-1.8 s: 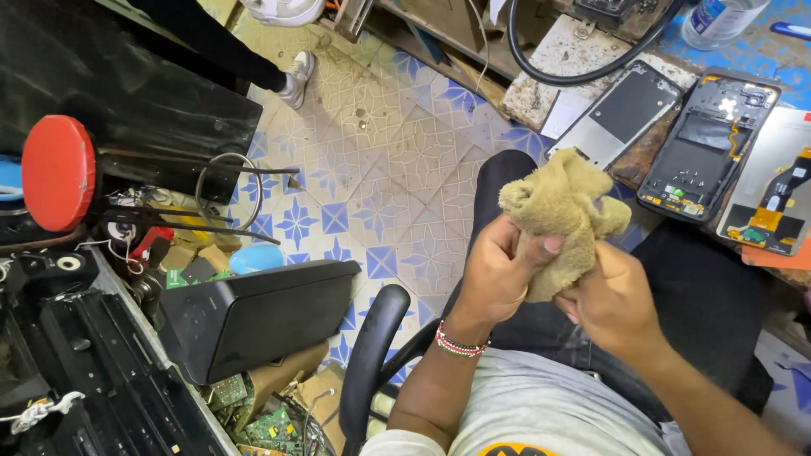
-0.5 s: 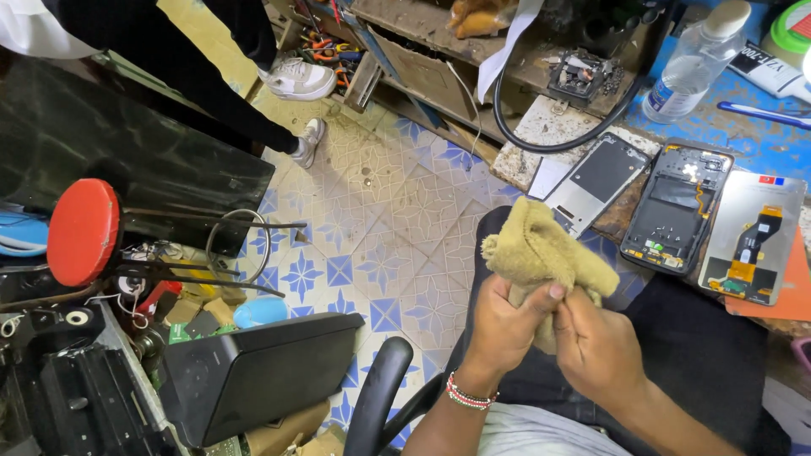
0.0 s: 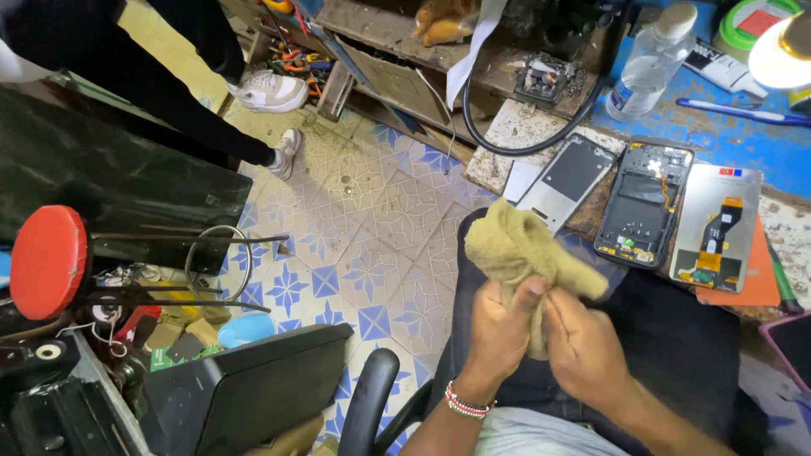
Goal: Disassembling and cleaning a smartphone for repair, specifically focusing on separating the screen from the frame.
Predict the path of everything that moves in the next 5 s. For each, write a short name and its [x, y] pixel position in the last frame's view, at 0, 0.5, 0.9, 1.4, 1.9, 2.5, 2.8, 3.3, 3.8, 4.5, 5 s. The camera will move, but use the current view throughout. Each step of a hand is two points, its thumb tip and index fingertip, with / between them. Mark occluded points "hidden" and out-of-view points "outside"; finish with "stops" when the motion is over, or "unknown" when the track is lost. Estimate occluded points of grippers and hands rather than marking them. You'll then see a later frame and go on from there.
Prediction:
yellowish cleaning cloth: [525, 256] [525, 270] [497, 262] [490, 265] [385, 112] hidden hidden hidden hidden hidden hidden
metal tweezers: hidden hidden [546, 291] [572, 315] [594, 336] [603, 331] [640, 347] [613, 287] [635, 326] [690, 351] [700, 392]
black and silver phone screen frame: [565, 182] [565, 182] [565, 182] [565, 182] [565, 182] [565, 182] [566, 187] [570, 189] [563, 247] [555, 339] [548, 343]
left hand: [541, 279]/[548, 278] [502, 261]/[498, 307] [472, 269]/[510, 264] [510, 279]/[507, 312] [364, 74]/[379, 76] [523, 171]/[500, 155] [522, 219]/[513, 216] [538, 230]/[533, 220] [479, 239]/[527, 231] [491, 269]/[602, 276] [481, 284]/[594, 282]
right hand: [547, 307]/[541, 309] [534, 330]/[535, 348] [553, 323]/[536, 340] [532, 331]/[534, 339] [605, 365]/[590, 384] [600, 353]/[583, 359] [597, 335]/[576, 336] [588, 263]/[576, 243] [591, 301]/[570, 275] [651, 338]/[653, 318] [661, 364]/[642, 335]

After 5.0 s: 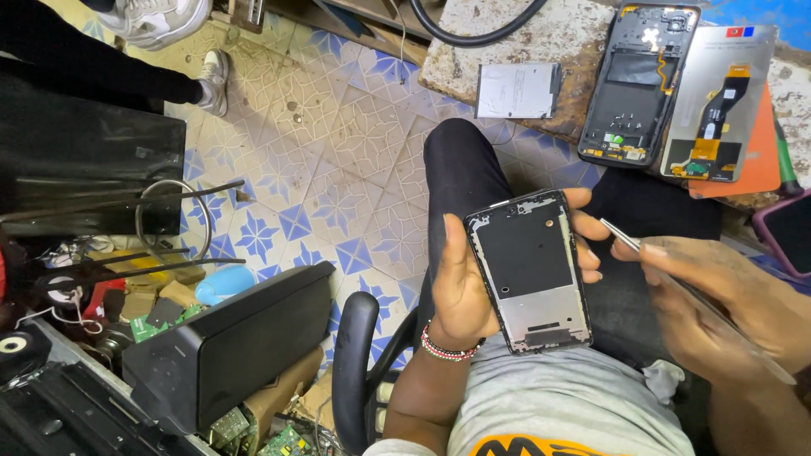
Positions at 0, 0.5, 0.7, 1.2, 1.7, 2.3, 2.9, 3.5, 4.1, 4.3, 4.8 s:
metal tweezers: [699, 301] [710, 291] [697, 308] [659, 316] [659, 316] [654, 315] [649, 305] [635, 337] [595, 369] [592, 384] [580, 382]
black and silver phone screen frame: [530, 272] [543, 280] [557, 292] [574, 316] [577, 325] [573, 324] [565, 319] [558, 304] [556, 291] [546, 284] [524, 272]
left hand: [446, 217]/[581, 194] [462, 220]/[597, 208] [481, 220]/[616, 219] [522, 235]/[594, 263] [537, 244]/[604, 253] [537, 244]/[588, 273] [535, 237]/[580, 276] [514, 226]/[572, 253] [507, 225]/[557, 252] [485, 230]/[528, 235] [462, 227]/[549, 192]
right hand: [656, 275]/[635, 247] [674, 271]/[667, 251] [657, 286]/[675, 279] [600, 276]/[606, 273] [588, 279]/[595, 279] [582, 292]/[591, 285] [580, 272]/[586, 267] [570, 305]/[552, 315] [560, 308]/[536, 287] [551, 331]/[530, 316] [556, 349]/[520, 325]

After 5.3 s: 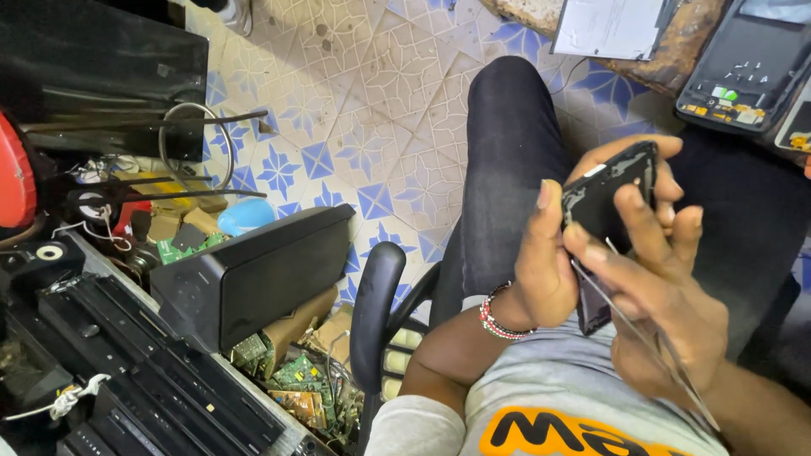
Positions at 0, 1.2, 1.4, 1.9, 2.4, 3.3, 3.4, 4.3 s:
metal tweezers: [646, 342] [633, 357] [636, 348] [643, 339] [659, 335] [668, 341] [666, 344] [637, 352]
black and silver phone screen frame: [606, 236] [555, 207] [554, 208] [554, 208] [561, 204] [555, 192] stops
left hand: [554, 183]/[632, 170] [473, 161]/[596, 112] [470, 166]/[587, 119] [481, 155]/[597, 115] [491, 156]/[611, 112] [486, 200]/[581, 111] [487, 204]/[576, 110] [478, 150]/[596, 96]
right hand: [589, 286]/[594, 254] [601, 319]/[559, 276] [601, 309]/[544, 265] [619, 300]/[574, 258] [632, 293]/[589, 248] [639, 299]/[582, 252] [630, 301]/[581, 256] [598, 293]/[571, 275]

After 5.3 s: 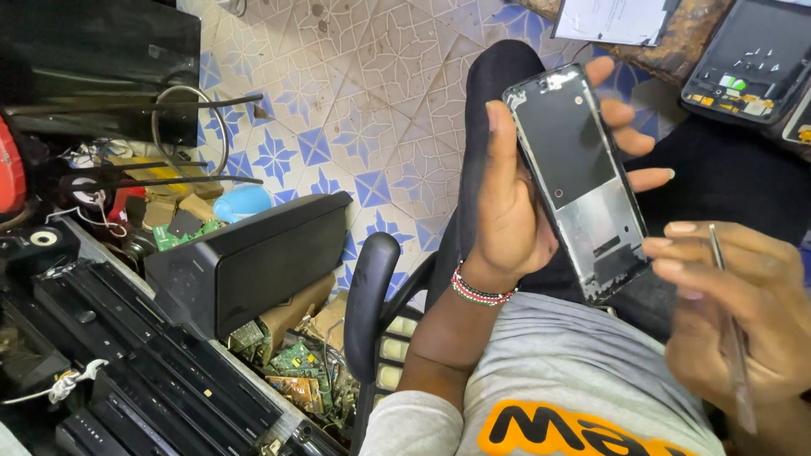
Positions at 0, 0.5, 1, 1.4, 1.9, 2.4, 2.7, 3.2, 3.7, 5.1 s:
metal tweezers: [731, 329] [653, 311] [647, 292] [695, 264] [750, 233] [758, 242] [738, 280] [710, 349] [705, 356] [623, 253]
black and silver phone screen frame: [577, 185] [568, 193] [607, 159] [545, 145] [537, 158] [547, 156] [561, 153] [572, 143] [575, 129] [572, 133]
left hand: [493, 108]/[607, 66] [521, 108]/[576, 91] [566, 114]/[673, 110] [470, 103]/[613, 103] [470, 120]/[590, 137] [478, 114]/[602, 139] [481, 106]/[615, 87] [493, 103]/[644, 76] [495, 97]/[648, 59] [510, 84]/[632, 68]
right hand: [696, 271]/[668, 269] [563, 295]/[604, 260] [560, 281]/[606, 238] [808, 309]/[723, 257] [770, 289]/[750, 241] [765, 306]/[717, 270] [727, 282]/[735, 269] [666, 305]/[664, 292] [651, 276]/[609, 254] [583, 226]/[581, 188]

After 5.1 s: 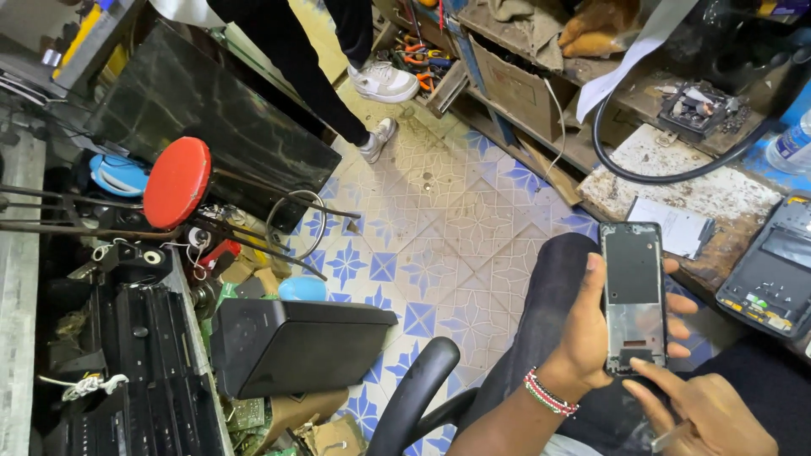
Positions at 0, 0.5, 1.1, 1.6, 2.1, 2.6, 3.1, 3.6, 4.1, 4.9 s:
metal tweezers: [672, 434] [652, 417] [691, 407] [714, 358] [756, 368] outside outside outside outside outside
black and silver phone screen frame: [634, 299] [634, 299] [604, 275] [644, 316] [637, 315] [632, 320] [624, 317] [637, 316] [645, 320] [637, 308]
left hand: [593, 256]/[678, 269] [593, 256]/[681, 270] [560, 239]/[645, 241] [596, 281]/[715, 300] [610, 286]/[701, 303] [624, 292]/[691, 305] [613, 290]/[681, 301] [628, 295]/[694, 299] [644, 303]/[704, 307] [584, 274]/[711, 297]
right hand: [634, 397]/[634, 361] [640, 385]/[634, 377] [685, 397]/[667, 391] [718, 371]/[703, 382] [726, 371]/[707, 392] [775, 369]/[768, 350] [779, 371]/[770, 346] [783, 378]/[786, 353] [786, 376]/[793, 363] [782, 391]/[804, 408]

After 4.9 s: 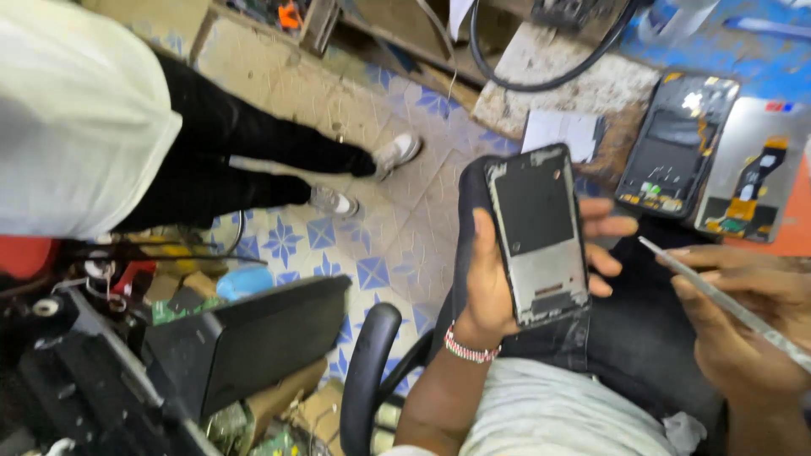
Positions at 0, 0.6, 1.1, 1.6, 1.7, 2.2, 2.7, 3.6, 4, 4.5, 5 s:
metal tweezers: [727, 303] [643, 350] [640, 336] [639, 332] [642, 332] [644, 339] [640, 343] [606, 366] [598, 398] [600, 383] [593, 361]
black and silver phone screen frame: [539, 237] [588, 242] [596, 243] [597, 240] [598, 240] [596, 238] [593, 235] [562, 221] [537, 221] [525, 216] [529, 211]
left hand: [481, 215]/[605, 205] [527, 212]/[604, 237] [539, 217]/[609, 231] [543, 215]/[609, 237] [543, 213]/[609, 230] [543, 211]/[618, 246] [540, 205]/[618, 230] [512, 208]/[609, 221] [483, 206]/[593, 191] [474, 205]/[572, 188] [485, 207]/[577, 188]
right hand: [679, 276]/[697, 287] [606, 300]/[636, 263] [608, 303]/[593, 308] [612, 305]/[594, 307] [613, 302]/[592, 306] [604, 305]/[585, 311] [606, 309]/[584, 318] [585, 319]/[558, 298] [578, 370]/[564, 347] [576, 357]/[549, 310] [567, 334]/[535, 283]

